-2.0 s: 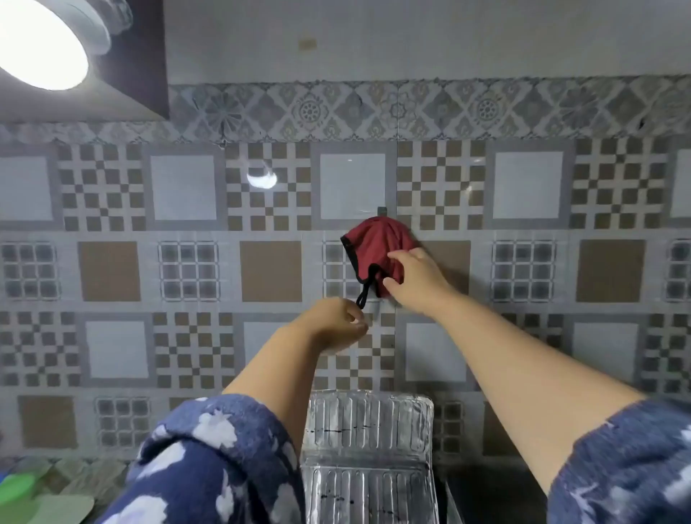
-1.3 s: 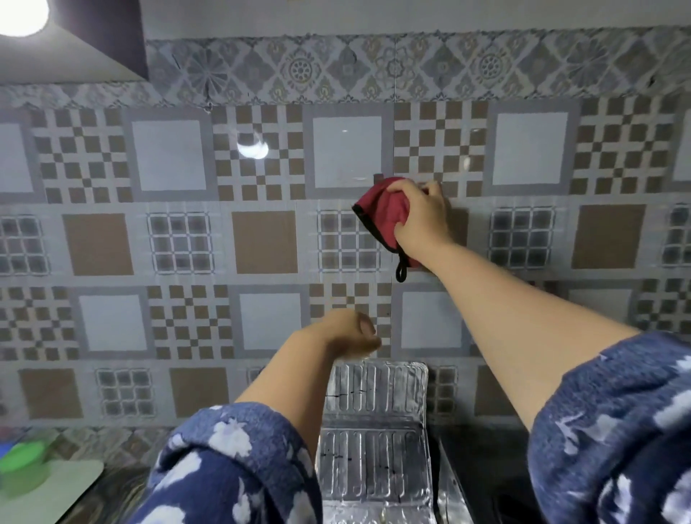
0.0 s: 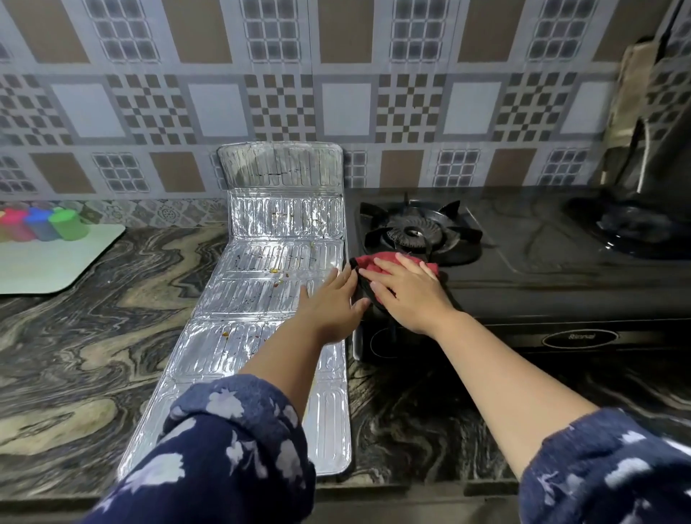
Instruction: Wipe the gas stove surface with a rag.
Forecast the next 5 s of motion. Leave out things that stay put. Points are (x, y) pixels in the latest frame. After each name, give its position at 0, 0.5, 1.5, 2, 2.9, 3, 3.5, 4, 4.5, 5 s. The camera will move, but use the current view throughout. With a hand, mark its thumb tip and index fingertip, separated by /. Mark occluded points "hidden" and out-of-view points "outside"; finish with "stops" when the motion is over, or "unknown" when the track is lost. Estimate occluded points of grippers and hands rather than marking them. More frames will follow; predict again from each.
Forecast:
red rag with black trim: (395, 268) (394, 268) (428, 279) (468, 279) (611, 270) (628, 270) outside outside (605, 254) (523, 250)
left hand: (368, 296)/(355, 263) (365, 297)/(355, 267) (376, 303)/(365, 268) (430, 303)/(416, 280) (588, 288)/(564, 266) (605, 284)/(581, 264) (659, 286)/(621, 270) (659, 284)/(621, 270) (554, 259)/(550, 248) (486, 237)/(485, 221)
right hand: (372, 281)/(358, 266) (375, 282)/(362, 268) (407, 287)/(402, 269) (453, 286)/(445, 269) (599, 279)/(583, 261) (617, 278)/(601, 260) outside/(688, 261) outside (614, 252)/(596, 242) (505, 257)/(494, 243)

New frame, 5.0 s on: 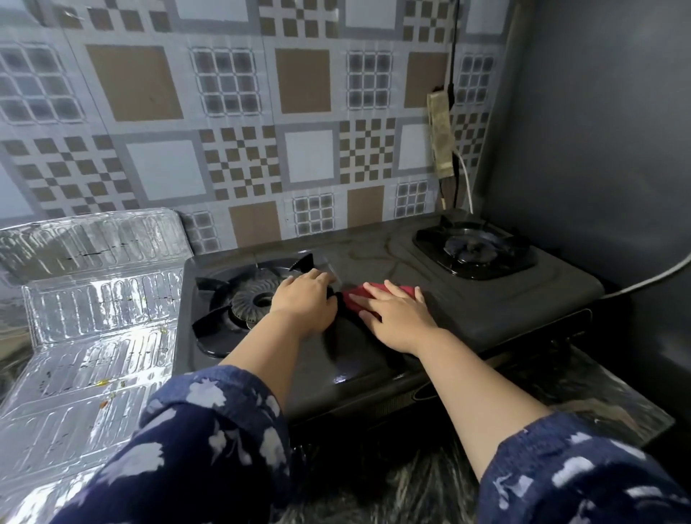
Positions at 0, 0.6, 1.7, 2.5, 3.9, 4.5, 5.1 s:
red rag with black trim: (376, 296) (353, 252) (376, 229) (434, 214) (429, 251) (400, 262) (355, 238)
left hand: (334, 292)/(334, 273) (337, 260)/(332, 253) (369, 244)/(362, 229) (407, 228)/(401, 204) (406, 257)/(397, 242) (373, 264)/(369, 246) (326, 242)/(324, 230)
right hand: (359, 309)/(349, 294) (339, 259)/(332, 252) (380, 238)/(361, 222) (430, 216)/(423, 209) (426, 245)/(419, 228) (394, 265)/(399, 249) (345, 243)/(340, 232)

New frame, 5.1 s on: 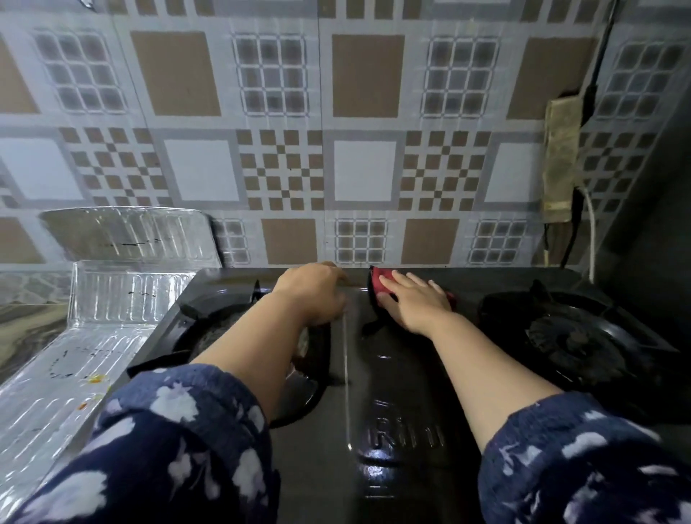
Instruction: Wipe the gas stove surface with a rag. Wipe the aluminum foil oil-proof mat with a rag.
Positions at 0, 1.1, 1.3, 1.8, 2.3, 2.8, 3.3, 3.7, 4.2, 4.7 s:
red rag with black trim: (395, 287) (284, 274) (250, 275) (208, 279) (209, 245) outside outside outside outside outside
ribbed aluminum foil mat: (78, 384) (78, 384) (78, 384) (78, 384) (78, 384) (78, 384) (78, 384) (78, 384) (78, 384) (71, 398)
left hand: (343, 291)/(350, 271) (190, 299)/(185, 290) (190, 300)/(191, 305) (183, 301)/(191, 299) (187, 298)/(188, 303) outside outside outside outside outside
right hand: (377, 292)/(379, 274) (284, 291)/(277, 269) (249, 290)/(240, 269) (195, 288)/(190, 266) (190, 239)/(183, 231) outside outside outside outside outside

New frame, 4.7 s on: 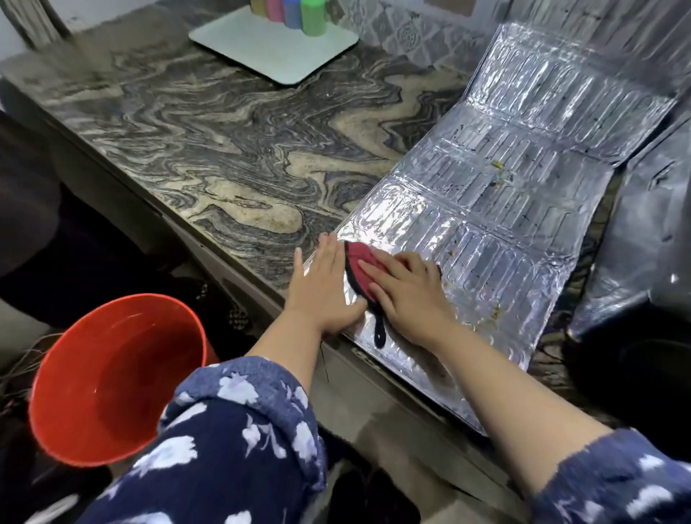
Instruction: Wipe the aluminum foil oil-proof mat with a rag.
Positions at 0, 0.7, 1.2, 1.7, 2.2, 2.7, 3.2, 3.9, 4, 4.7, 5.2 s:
red rag with black trim: (374, 272) (424, 264) (477, 266) (424, 320) (485, 279) (418, 280) (423, 233) (434, 209) (433, 220) (466, 203) (476, 236)
ribbed aluminum foil mat: (499, 173) (501, 173) (504, 174) (503, 173) (500, 173) (493, 187) (492, 186) (487, 184) (489, 185) (484, 182) (478, 192)
left hand: (364, 292)/(339, 234) (383, 280)/(367, 229) (400, 273)/(392, 235) (403, 272)/(391, 235) (400, 274)/(391, 237) (376, 285)/(372, 245) (376, 285)/(372, 242) (377, 277)/(370, 246) (378, 255)/(372, 228) (404, 222)/(392, 187) (391, 234)/(382, 197)
right hand: (371, 283)/(360, 260) (425, 258)/(417, 248) (465, 277)/(472, 251) (412, 335)/(416, 304) (475, 287)/(479, 261) (413, 291)/(410, 261) (418, 241)/(412, 220) (425, 206)/(420, 193) (427, 219)/(423, 202) (459, 203)/(456, 185) (472, 234)/(467, 217)

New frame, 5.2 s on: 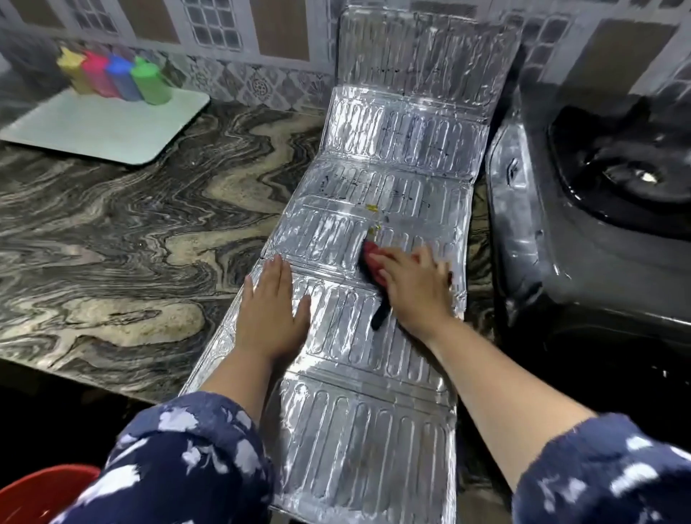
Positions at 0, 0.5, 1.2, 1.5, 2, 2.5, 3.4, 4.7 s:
red rag with black trim: (387, 268) (397, 257) (309, 246) (363, 224) (361, 265) (352, 259) (365, 214) (413, 248)
ribbed aluminum foil mat: (376, 216) (373, 219) (370, 223) (369, 225) (368, 242) (369, 239) (370, 240) (353, 278)
left hand: (305, 294)/(283, 258) (304, 299)/(282, 262) (300, 304)/(279, 264) (300, 304)/(277, 264) (298, 330)/(271, 284) (311, 255)/(284, 222) (310, 256)/(283, 222) (321, 278)/(294, 241)
right hand: (382, 267)/(372, 251) (398, 259)/(391, 240) (304, 248)/(293, 231) (354, 230)/(352, 209) (349, 272)/(345, 248) (338, 273)/(324, 251) (344, 211)/(352, 194) (394, 259)/(399, 236)

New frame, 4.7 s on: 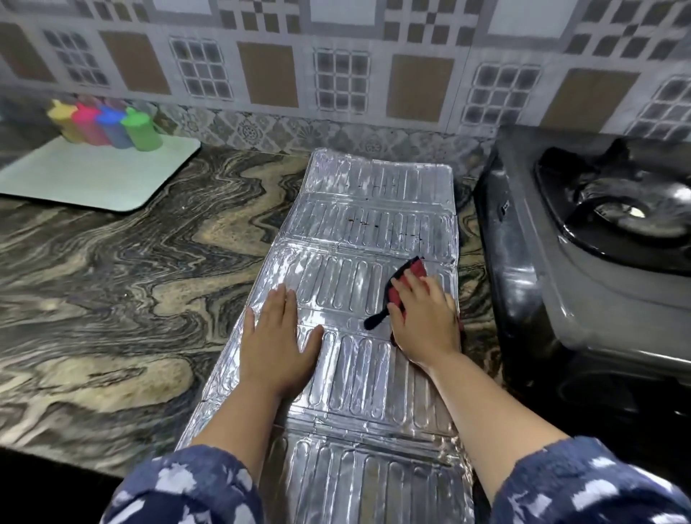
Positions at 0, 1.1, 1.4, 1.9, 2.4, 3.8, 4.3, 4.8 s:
red rag with black trim: (410, 287) (383, 284) (363, 320) (373, 300) (308, 290) (405, 249) (401, 263) (422, 227)
ribbed aluminum foil mat: (351, 322) (345, 324) (347, 342) (344, 347) (347, 351) (343, 360) (346, 385) (344, 385)
left hand: (318, 324)/(287, 285) (318, 319)/(281, 280) (316, 338)/(279, 295) (317, 353)/(275, 305) (312, 325)/(259, 291) (316, 296)/(277, 256) (342, 282)/(303, 245) (349, 279)/(308, 243)
right hand: (391, 299)/(396, 275) (365, 290)/(358, 268) (343, 331)/(329, 304) (348, 314)/(337, 289) (290, 298)/(274, 282) (388, 259)/(390, 239) (387, 281)/(380, 258) (416, 234)/(403, 218)

